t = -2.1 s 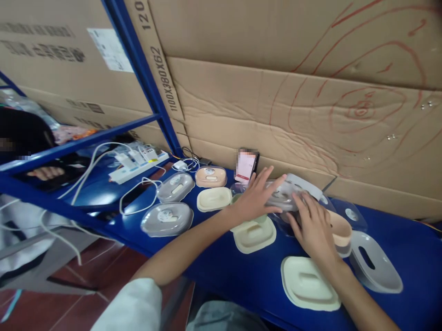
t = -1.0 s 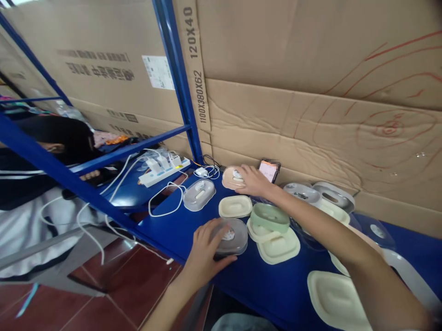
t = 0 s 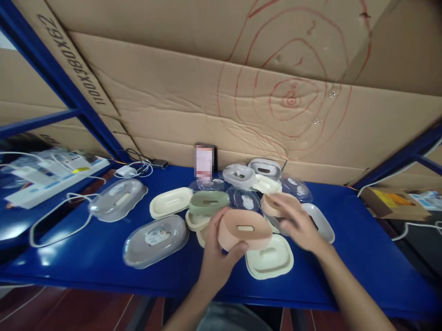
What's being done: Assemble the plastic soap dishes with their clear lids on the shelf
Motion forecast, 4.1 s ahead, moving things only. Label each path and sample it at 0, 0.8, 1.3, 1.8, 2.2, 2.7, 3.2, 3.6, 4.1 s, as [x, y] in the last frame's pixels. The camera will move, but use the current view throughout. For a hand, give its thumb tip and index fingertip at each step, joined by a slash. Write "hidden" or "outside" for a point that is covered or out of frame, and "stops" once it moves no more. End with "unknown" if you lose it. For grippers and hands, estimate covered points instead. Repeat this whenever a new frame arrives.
peach soap dish: [244, 231] [270, 186] [260, 188] stops
gray soap dish: [156, 242] [156, 242] [156, 242] [182, 245] [246, 225] [272, 190] [248, 200] [255, 164] [249, 187]
cream soap dish base: hidden [242, 233] [262, 198] [276, 180] stops
cream soap dish base: hidden hidden hidden hidden hidden hidden hidden [238, 200] [235, 227]
clear plastic lid: [156, 237] [156, 237] [156, 237] [182, 242] [230, 201] [243, 167] [223, 174] stops
left hand: [244, 240]/[226, 210] [250, 250]/[233, 218] [204, 243]/[204, 215] [191, 264]/[183, 226] [236, 203]/[238, 193] [250, 173]/[251, 157] [252, 211]/[245, 176] [238, 207]/[233, 183] [202, 202]/[206, 189]
right hand: [277, 221]/[271, 198] [275, 207]/[269, 190] [278, 216]/[270, 207] [238, 249]/[230, 230] [263, 221]/[260, 209] [279, 200]/[276, 197] [252, 220]/[249, 202] [258, 175]/[253, 172] [243, 241]/[235, 223]

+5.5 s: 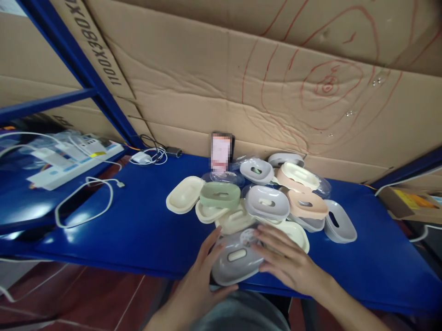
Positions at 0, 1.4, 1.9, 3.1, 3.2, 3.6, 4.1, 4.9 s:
gray soap dish: [267, 203] [269, 209] [270, 207] [272, 210] stops
gray soap dish: [237, 258] [273, 176] stops
cream soap dish base: hidden [245, 255] [247, 257] [255, 259] [255, 258] [256, 259] [258, 262] [362, 218]
left hand: [231, 280]/[226, 241] [236, 276]/[242, 264] [236, 278]/[241, 268] [241, 279]/[246, 268] [241, 279]/[246, 268] [242, 278]/[246, 269] [235, 285]/[240, 271] [210, 232]/[213, 214]
right hand: [263, 263]/[251, 244] [284, 209]/[280, 194] [286, 212]/[279, 203] [270, 226]/[262, 223] [270, 226]/[262, 223] [270, 226]/[262, 223] [263, 253]/[257, 229] [362, 223]/[361, 215]

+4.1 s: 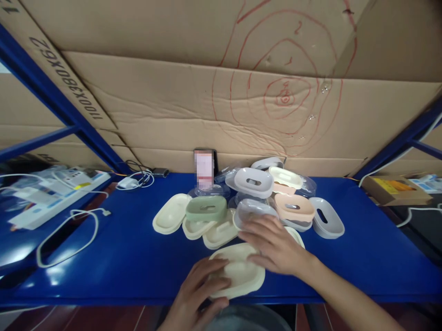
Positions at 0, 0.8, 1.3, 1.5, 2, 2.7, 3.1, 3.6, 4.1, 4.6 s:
gray soap dish: [254, 213] [254, 213] [254, 213] [254, 213] [254, 213] [254, 213] [254, 213] [254, 213] [253, 216] [243, 250]
cream soap dish base: [237, 270] [343, 211] [331, 208] [337, 213] stops
cream soap dish base: [196, 228] [196, 228] [196, 238] [198, 251] [223, 271] [234, 269] [235, 265] [239, 266] [238, 267] [231, 275]
cream soap dish base: [294, 239] [294, 239] [294, 239] [294, 239] [279, 244] [280, 245] [274, 240] [275, 242] [229, 266] [229, 266]
left hand: [224, 299]/[228, 284] [198, 249]/[199, 229] [188, 258]/[190, 250] [180, 275]/[182, 272] [204, 293]/[208, 288] [216, 287]/[224, 287] [222, 286]/[227, 284] [217, 286]/[232, 281] [225, 291]/[233, 291] [222, 287]/[226, 261]
right hand: [247, 261]/[239, 237] [346, 215]/[344, 208] [325, 229]/[328, 210] [295, 255]/[289, 239] [269, 259]/[261, 252] [272, 257]/[263, 250] [271, 257]/[263, 241] [278, 258]/[273, 245] [267, 246]/[265, 225] [266, 281]/[257, 271]

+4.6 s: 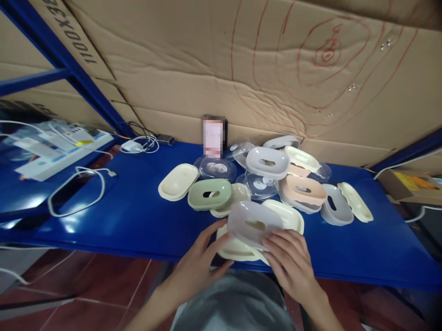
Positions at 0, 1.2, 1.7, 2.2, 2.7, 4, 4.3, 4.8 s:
gray soap dish: [254, 225] [235, 211] [266, 218] [252, 224] [252, 222] [256, 230] [256, 236] [248, 238]
cream soap dish base: [235, 246] [185, 248] [268, 272] [244, 242] [268, 270] [257, 260] [245, 257] hidden
left hand: [225, 254]/[231, 233] [160, 287]/[174, 273] [244, 287]/[257, 292] [228, 261]/[241, 259] [251, 288]/[262, 287] [239, 270]/[249, 268] [235, 264]/[237, 260] [235, 261]/[242, 242]
right hand: [268, 255]/[262, 246] [245, 230]/[240, 223] [287, 233]/[285, 228] [274, 241]/[271, 236] [273, 242]/[269, 237] [279, 252]/[274, 246] [281, 267]/[273, 261] [264, 268]/[258, 258]

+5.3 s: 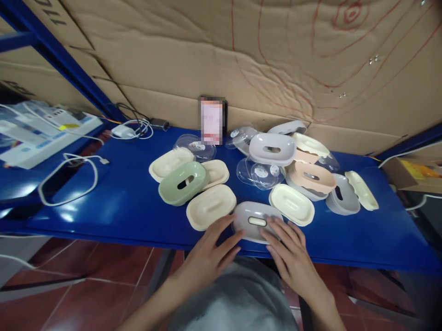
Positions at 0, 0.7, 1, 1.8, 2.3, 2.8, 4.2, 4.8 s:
gray soap dish: [257, 222] [254, 228] [254, 228] [251, 232] [248, 229] [249, 228] [248, 226] [246, 237]
clear plastic lid: [264, 174] [260, 176] [255, 181] [253, 229] [250, 226] [251, 225] [250, 223] [246, 233]
left hand: [235, 245]/[244, 232] [237, 244]/[241, 239] [238, 245]/[243, 235] [238, 246]/[239, 223] [238, 246]/[239, 223] [238, 245]/[240, 223] [235, 243]/[238, 223] [240, 251]/[241, 227]
right hand: [273, 248]/[260, 232] [263, 191]/[258, 169] [264, 202]/[258, 175] [253, 253]/[250, 222] [253, 251]/[248, 226] [256, 250]/[250, 224] [267, 212]/[255, 196] [252, 254]/[248, 224]

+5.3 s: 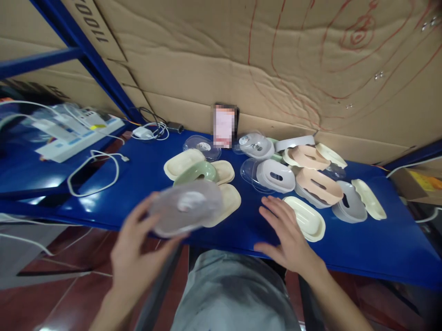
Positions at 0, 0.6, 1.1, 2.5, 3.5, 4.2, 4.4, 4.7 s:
gray soap dish: [186, 209] [133, 189] stops
green soap dish: [198, 174] [198, 174] [198, 174] [239, 219] [241, 220] [235, 225] stops
cream soap dish base: [305, 219] [302, 216] [296, 215] stops
cream soap dish base: [225, 202] [225, 202] [235, 220] hidden hidden hidden hidden hidden
clear plastic lid: [188, 204] [133, 184] stops
clear plastic lid: [251, 172] [251, 172] [251, 172] [251, 172] [243, 213] [242, 216] stops
left hand: [180, 226]/[166, 209] [155, 207]/[126, 192] [226, 238]/[229, 237] [234, 221]/[238, 215] [236, 232]/[233, 218] [235, 237]/[234, 223] [235, 237]/[234, 217] [234, 238]/[237, 216]
right hand: [254, 247]/[260, 209] [283, 225]/[280, 211] [290, 233]/[284, 218] [255, 236]/[249, 226] [258, 231]/[257, 209] [259, 233]/[254, 217] stops

